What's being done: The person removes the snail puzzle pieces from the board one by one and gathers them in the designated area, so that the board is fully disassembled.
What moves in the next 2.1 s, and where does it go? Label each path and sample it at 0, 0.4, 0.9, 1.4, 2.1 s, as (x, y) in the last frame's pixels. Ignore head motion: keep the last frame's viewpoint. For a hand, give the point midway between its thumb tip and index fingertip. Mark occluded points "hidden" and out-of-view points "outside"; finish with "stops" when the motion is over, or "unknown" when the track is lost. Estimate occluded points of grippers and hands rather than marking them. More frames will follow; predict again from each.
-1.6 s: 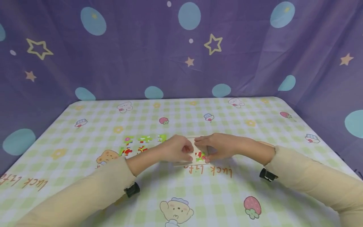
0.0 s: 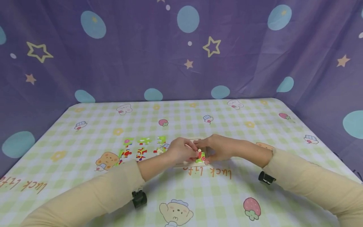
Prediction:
green and red puzzle piece: (200, 156) (197, 156) (186, 155) (174, 155) (159, 163)
left hand: (194, 154) (191, 154) (181, 152) (168, 152) (155, 160)

